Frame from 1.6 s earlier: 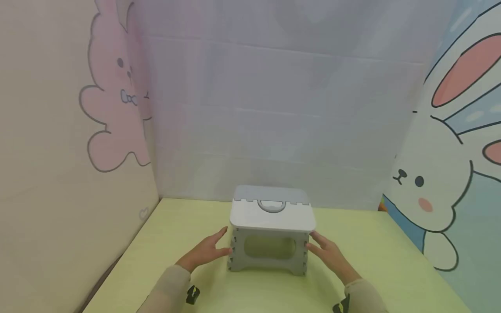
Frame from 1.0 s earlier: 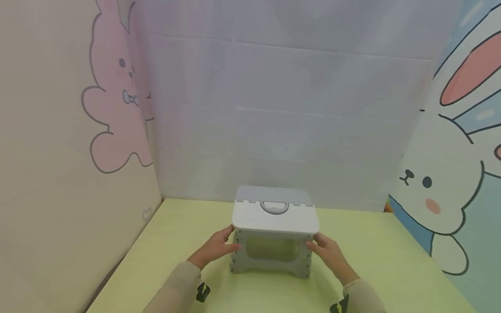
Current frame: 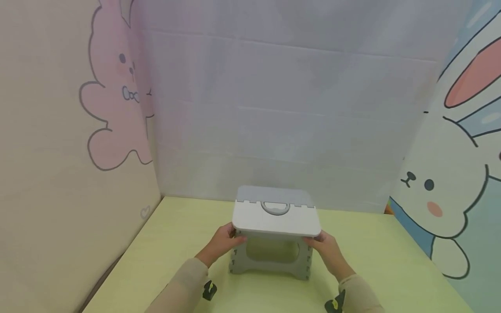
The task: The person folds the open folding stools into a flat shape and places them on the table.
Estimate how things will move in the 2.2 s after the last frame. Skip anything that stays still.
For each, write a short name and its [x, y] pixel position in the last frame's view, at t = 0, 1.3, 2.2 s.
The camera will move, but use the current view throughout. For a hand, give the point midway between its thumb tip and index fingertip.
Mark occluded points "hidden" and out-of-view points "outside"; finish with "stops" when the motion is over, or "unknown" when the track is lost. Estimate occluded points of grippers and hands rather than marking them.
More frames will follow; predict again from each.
white and gray folding stool: [275, 230] [282, 248] [281, 248]
left hand: [243, 231] [246, 247] [249, 249]
right hand: [303, 233] [316, 251] [312, 250]

